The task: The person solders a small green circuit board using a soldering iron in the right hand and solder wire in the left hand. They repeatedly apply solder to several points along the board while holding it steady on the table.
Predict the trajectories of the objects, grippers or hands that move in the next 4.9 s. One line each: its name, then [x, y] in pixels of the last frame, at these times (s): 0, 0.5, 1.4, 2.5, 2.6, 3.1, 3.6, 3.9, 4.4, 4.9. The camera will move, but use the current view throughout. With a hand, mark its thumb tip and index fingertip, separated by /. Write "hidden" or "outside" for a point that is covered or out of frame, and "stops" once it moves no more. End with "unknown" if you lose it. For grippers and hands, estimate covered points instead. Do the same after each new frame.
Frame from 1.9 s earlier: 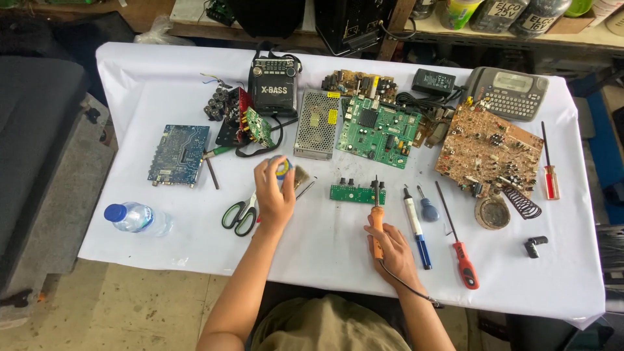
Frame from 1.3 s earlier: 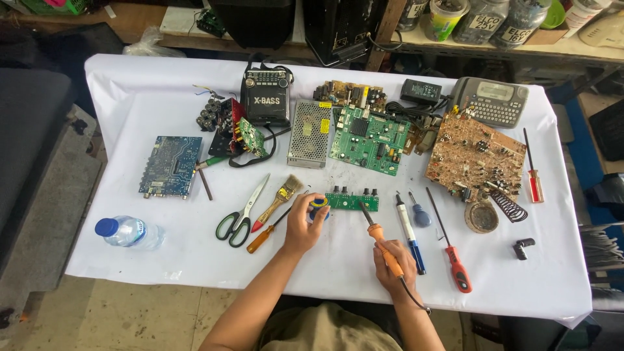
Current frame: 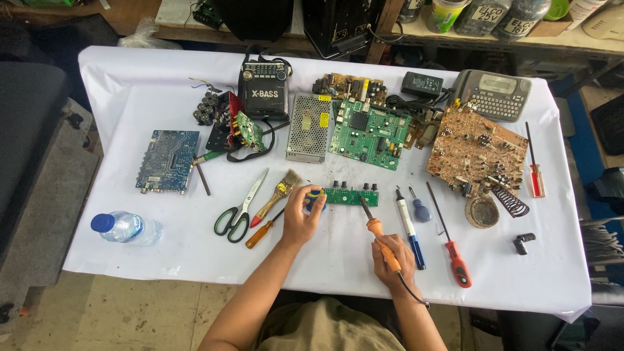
orange-handled soldering iron: [377, 232] [379, 231] [373, 224] [387, 219] [387, 220] [389, 219] [414, 217] [417, 176] [387, 161] [396, 164]
blue and yellow solder wire spool: [314, 198] [313, 197] [340, 241] [336, 246] [335, 244] [321, 215] [319, 184] [321, 182] [318, 179] [324, 179]
left hand: [323, 198]/[320, 190] [322, 197]/[315, 186] [358, 243]/[349, 220] [354, 259]/[350, 237] [351, 256]/[347, 232] [335, 225]/[322, 187] [334, 189]/[322, 164] [333, 191]/[328, 163] [331, 189]/[327, 160] [337, 188]/[334, 159]
right hand: [374, 244]/[379, 240] [377, 244]/[381, 237] [360, 247]/[371, 237] [374, 238]/[387, 234] [375, 238]/[387, 235] [377, 235]/[389, 230] [411, 233]/[416, 221] [415, 187]/[421, 178] [380, 168]/[387, 160] [403, 167]/[402, 159]

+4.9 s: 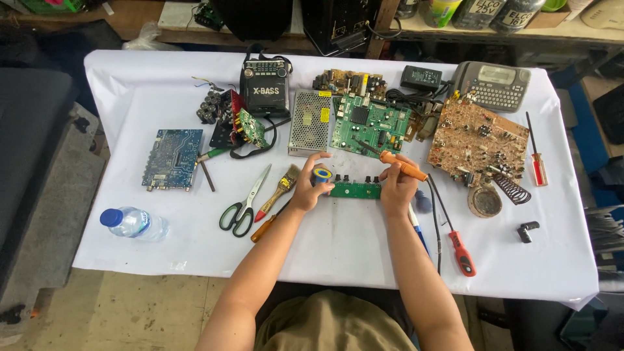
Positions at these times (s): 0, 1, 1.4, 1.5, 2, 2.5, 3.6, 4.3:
orange-handled soldering iron: [392, 160] [375, 162] [383, 166] [378, 168] [381, 164] [382, 163] [374, 166] [384, 161]
blue and yellow solder wire spool: [321, 176] [319, 166] [343, 178] [343, 174] [335, 171] [350, 180] [341, 172] [330, 167]
left hand: [333, 185]/[330, 157] [332, 166]/[317, 145] [353, 184]/[344, 162] [351, 182]/[343, 159] [349, 178]/[331, 153] [346, 174]/[354, 168] [350, 178]/[345, 154] [341, 170]/[337, 152]
right hand: [399, 162]/[398, 154] [365, 172]/[368, 170] [365, 177]/[380, 178] [362, 178]/[377, 180] [366, 170]/[377, 173] [368, 169]/[378, 171] [366, 175]/[372, 179] [377, 167]/[382, 164]

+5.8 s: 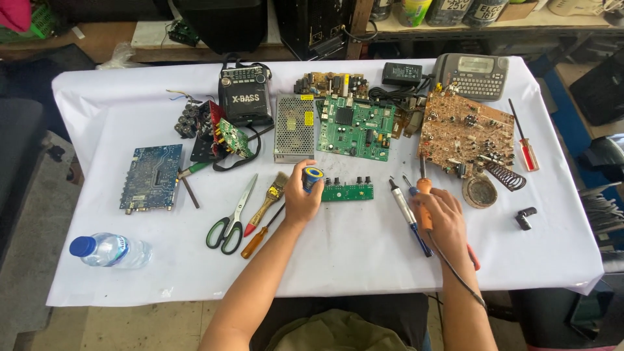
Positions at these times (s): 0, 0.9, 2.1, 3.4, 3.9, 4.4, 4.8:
orange-handled soldering iron: [424, 192] [441, 212] hidden [380, 150] [381, 147] [368, 152] [370, 153]
left hand: [320, 183]/[316, 165] [319, 184]/[316, 166] [320, 183]/[316, 167] [317, 178]/[309, 165] [332, 182]/[310, 160] [335, 184]/[313, 161] [337, 187]/[316, 179]
right hand: [413, 204]/[414, 201] [426, 230]/[427, 216] unknown

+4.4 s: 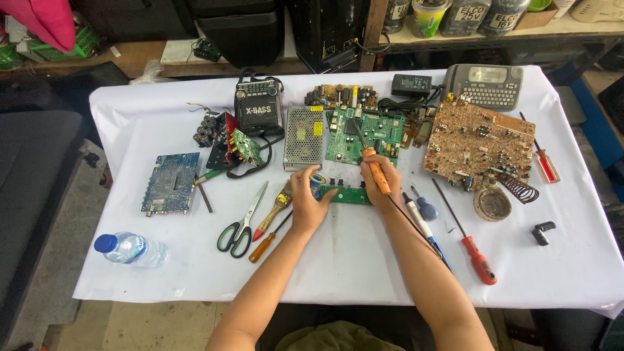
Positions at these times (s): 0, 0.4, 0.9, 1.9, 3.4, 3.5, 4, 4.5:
orange-handled soldering iron: [371, 159] [373, 159] [372, 159] [380, 162] [373, 164] [360, 164] [341, 175] [348, 169]
blue and yellow solder wire spool: [315, 182] [320, 189] [315, 187] [318, 165] [316, 182] [324, 191] [319, 186] [319, 183]
left hand: [339, 190]/[318, 167] [341, 192]/[320, 184] [326, 186]/[317, 184] [328, 171]/[323, 160] [327, 189]/[321, 170] [333, 196]/[328, 175] [331, 189]/[322, 172] [328, 185]/[320, 174]
right hand: [363, 161]/[364, 158] [366, 161]/[367, 156] [366, 162]/[371, 149] [390, 153]/[379, 158] [372, 165]/[368, 161] [349, 176]/[350, 168] [336, 182]/[332, 184] [345, 175]/[340, 178]

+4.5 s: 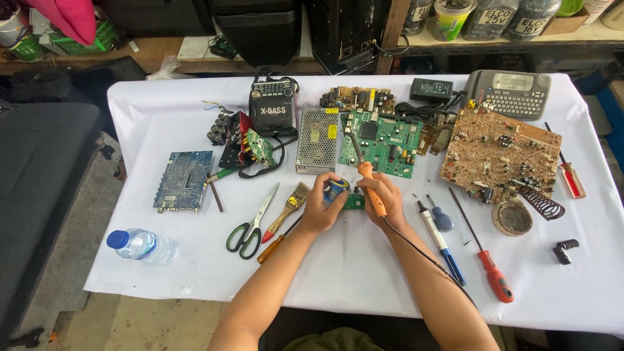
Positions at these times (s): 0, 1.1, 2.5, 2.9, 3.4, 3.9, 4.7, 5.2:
orange-handled soldering iron: [367, 175] [380, 166] [384, 169] [389, 183] [400, 184] [397, 185] [398, 185] [377, 172]
blue and yellow solder wire spool: [335, 189] [324, 184] [320, 186] [320, 186] [320, 186] [321, 186] [321, 186] [329, 188]
left hand: [345, 192]/[337, 179] [336, 185]/[326, 174] [330, 193]/[325, 178] [327, 193]/[322, 179] [332, 193]/[325, 179] [334, 192]/[328, 178] [331, 193]/[326, 177] [338, 196]/[328, 181]
right hand: [363, 182]/[358, 185] [371, 175]/[371, 169] [392, 170]/[389, 168] [405, 168]/[399, 180] [412, 171]/[410, 182] [407, 171]/[406, 182] [407, 172]/[406, 182] [373, 186]/[371, 178]

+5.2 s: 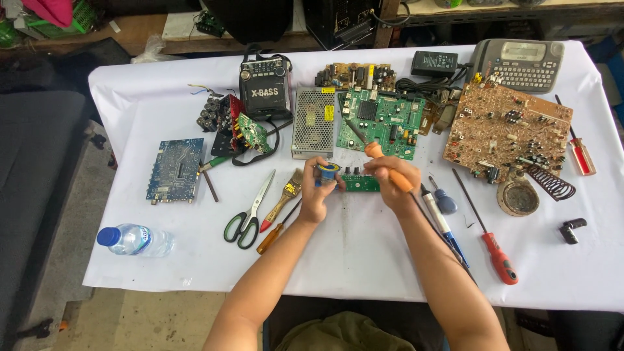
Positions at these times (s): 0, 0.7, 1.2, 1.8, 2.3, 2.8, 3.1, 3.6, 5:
orange-handled soldering iron: [377, 155] [359, 162] [363, 160] [378, 154] [391, 151] [378, 155] [372, 158] [370, 157] [381, 162]
blue and yellow solder wire spool: [327, 174] [324, 172] [332, 174] [341, 177] [348, 186] [338, 174] [336, 172] [333, 172] [327, 174]
left hand: [336, 181]/[326, 165] [332, 185]/[321, 164] [337, 192]/[328, 161] [361, 184]/[346, 163] [367, 191]/[357, 173] [347, 182]/[339, 163] [331, 169]/[334, 161] [338, 174]/[333, 164] [342, 173]/[332, 166]
right hand: [373, 170]/[370, 161] [352, 175]/[356, 173] [356, 173]/[363, 172] [368, 166]/[377, 167] [375, 158]/[385, 165] [364, 164]/[372, 171] [360, 167]/[368, 172] [361, 166]/[365, 170] [390, 155]/[384, 161]

